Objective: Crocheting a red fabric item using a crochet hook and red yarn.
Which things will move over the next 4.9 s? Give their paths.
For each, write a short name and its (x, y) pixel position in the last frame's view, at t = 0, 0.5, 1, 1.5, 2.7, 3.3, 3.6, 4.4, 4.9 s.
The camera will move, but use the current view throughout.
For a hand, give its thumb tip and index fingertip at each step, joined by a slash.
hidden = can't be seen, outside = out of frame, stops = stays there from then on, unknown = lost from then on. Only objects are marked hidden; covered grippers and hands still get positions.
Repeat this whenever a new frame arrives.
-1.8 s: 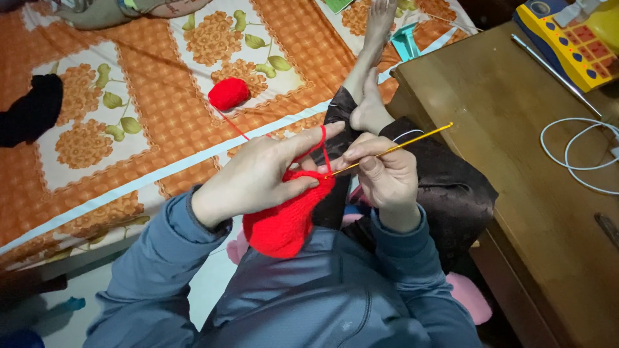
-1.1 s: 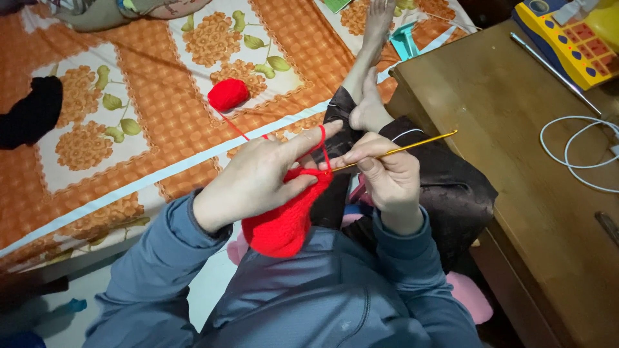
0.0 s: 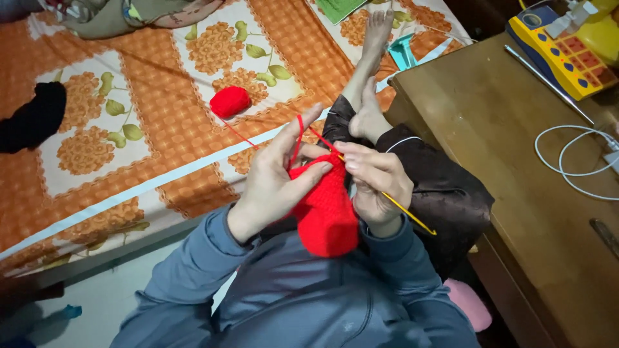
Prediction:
gold crochet hook: (387, 195) (367, 196) (388, 205) (401, 166) (382, 140) (383, 149) (383, 154) (395, 164) (403, 172)
red crocheted piece: (325, 206) (324, 207) (300, 215) (292, 217) (330, 183) (329, 196) (327, 190) (307, 215) (295, 219)
left hand: (328, 164)/(317, 108) (332, 163)/(317, 110) (328, 183)/(331, 117) (321, 182)/(338, 125) (338, 164)/(354, 143) (337, 161)/(318, 109) (339, 161)/(312, 101) (334, 181)/(333, 118) (328, 192)/(347, 135)
right hand: (358, 177)/(351, 167) (343, 171)/(343, 168) (355, 197)/(351, 185) (381, 168)/(364, 167) (372, 137)/(365, 125) (372, 146)/(365, 137) (372, 151)/(364, 143) (379, 162)/(359, 156) (383, 176)/(362, 177)

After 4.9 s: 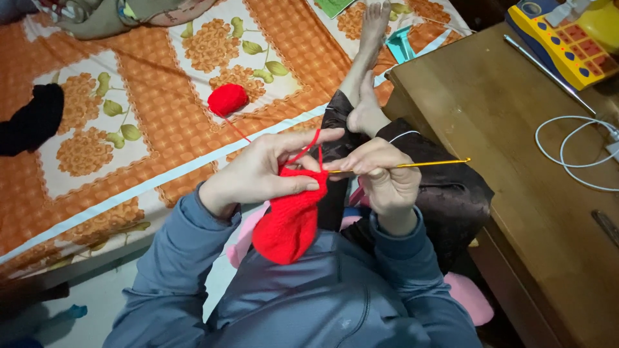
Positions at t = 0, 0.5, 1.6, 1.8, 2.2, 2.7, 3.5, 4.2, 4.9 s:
gold crochet hook: (398, 166) (395, 181) (385, 154) (383, 156) (381, 158) (377, 147) (386, 172) (383, 190) (376, 212)
red crocheted piece: (289, 217) (286, 219) (291, 216) (291, 216) (292, 217) (311, 210) (312, 207) (324, 203) (315, 213)
left hand: (322, 188)/(340, 130) (321, 191)/(344, 133) (323, 176)/(336, 126) (322, 177)/(334, 122) (321, 179)/(331, 114) (314, 179)/(326, 119) (312, 172)/(323, 115) (318, 165)/(314, 106) (325, 175)/(327, 116)
right hand: (378, 171)/(357, 173) (366, 185)/(351, 184) (356, 154)/(342, 154) (358, 160)/(340, 161) (352, 158)/(342, 155) (359, 148)/(347, 149) (351, 165)/(340, 164) (351, 176)/(343, 169) (347, 207)/(343, 194)

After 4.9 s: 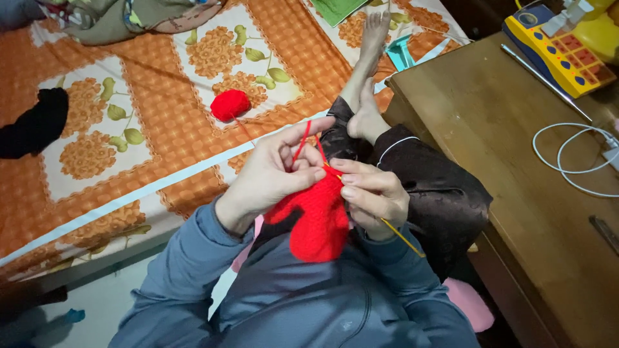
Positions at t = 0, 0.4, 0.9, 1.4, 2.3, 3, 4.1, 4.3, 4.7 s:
gold crochet hook: (375, 214) (395, 182) (385, 173) (357, 145) (371, 160) (376, 154) (385, 158) (380, 153) (385, 150)
red crocheted piece: (316, 215) (303, 211) (314, 209) (308, 215) (288, 221) (282, 226) (298, 215) (303, 210) (290, 214)
left hand: (326, 177)/(328, 120) (316, 171)/(324, 122) (319, 170)/(328, 124) (303, 169)/(317, 159) (307, 176)/(302, 117) (308, 199)/(328, 147) (337, 189)/(344, 131) (321, 179)/(327, 125) (317, 175)/(330, 121)
right hand: (347, 209)/(344, 196) (378, 180)/(359, 178) (360, 169)/(347, 159) (346, 141)/(333, 134) (341, 160)/(328, 160) (349, 161)/(335, 171) (356, 158)/(346, 156) (361, 150)/(350, 152) (367, 149)/(353, 153)

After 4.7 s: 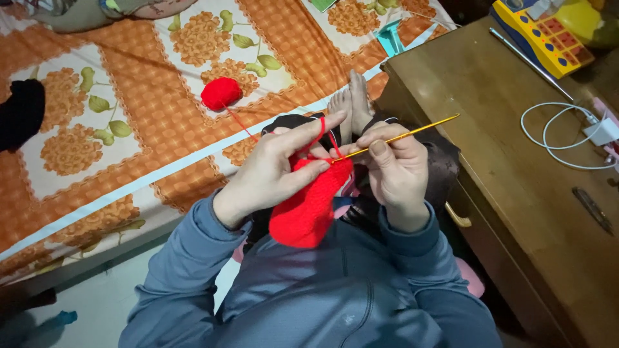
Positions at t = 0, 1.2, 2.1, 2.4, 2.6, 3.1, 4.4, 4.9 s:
gold crochet hook: (395, 139) (394, 182) (366, 193) (378, 197) (399, 197) (403, 162) (364, 201) (365, 209)
red crocheted piece: (308, 205) (318, 197) (329, 198) (329, 203) (317, 204) (304, 204) (316, 203) (304, 203)
left hand: (332, 167)/(345, 113) (331, 161)/(336, 108) (334, 158)/(324, 105) (338, 170)/(338, 116) (333, 169)/(341, 116) (324, 167)/(341, 119) (334, 164)/(330, 109) (325, 159)/(328, 103)
right hand: (377, 139)/(363, 143) (358, 165)/(353, 161) (345, 176)/(340, 171) (348, 193)/(346, 183) (373, 188)/(362, 176) (390, 161)/(373, 163) (337, 190)/(338, 189) (335, 195)/(334, 192)

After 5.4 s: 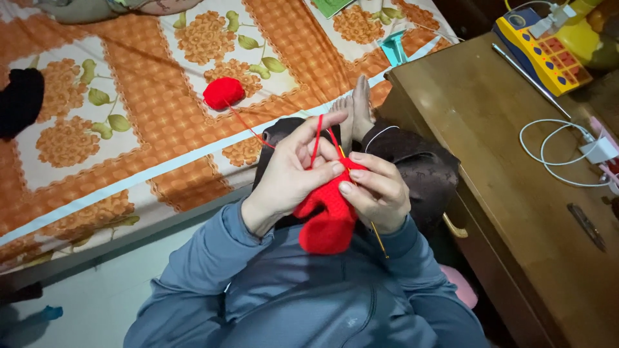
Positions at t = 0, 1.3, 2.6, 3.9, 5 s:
gold crochet hook: (364, 202) (387, 161) (390, 180) (406, 161) (402, 138)
red crocheted piece: (328, 207) (304, 209) (326, 198) (314, 212) (292, 204)
left hand: (344, 168)/(341, 114) (331, 177)/(355, 136) (340, 163)/(345, 131) (338, 167)/(332, 112) (349, 172)/(368, 127)
right hand: (340, 186)/(337, 189) (378, 159)/(366, 158) (356, 164)/(360, 163) (377, 160)/(366, 154) (399, 139)/(382, 148)

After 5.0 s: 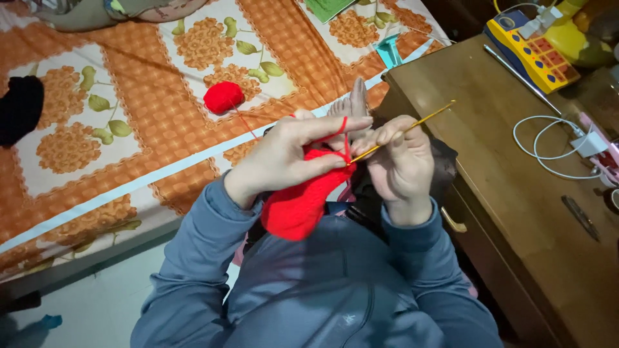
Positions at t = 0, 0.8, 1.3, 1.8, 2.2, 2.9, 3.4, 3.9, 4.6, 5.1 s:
gold crochet hook: (401, 132) (408, 137) (401, 152) (397, 156) (404, 161) (387, 160) (384, 164) (394, 160) (388, 175) (392, 172)
red crocheted piece: (299, 196) (336, 183) (346, 161) (334, 185) (344, 171) (335, 200) (334, 202) (337, 197) (332, 190) (331, 193)
left hand: (352, 165)/(370, 121) (356, 147)/(331, 78) (342, 144)/(310, 77) (335, 144)/(318, 83) (327, 156)/(315, 90) (333, 150)/(300, 89) (334, 154)/(290, 91) (332, 160)/(292, 94) (326, 164)/(274, 105) (327, 159)/(278, 97)
right hand: (399, 133)/(383, 143) (398, 136)/(384, 130) (382, 148)/(374, 135) (373, 148)/(359, 136) (378, 140)/(365, 133) (364, 151)/(355, 141) (358, 161)/(359, 151) (371, 155)/(367, 151) (359, 162)/(354, 157) (366, 165)/(362, 156)

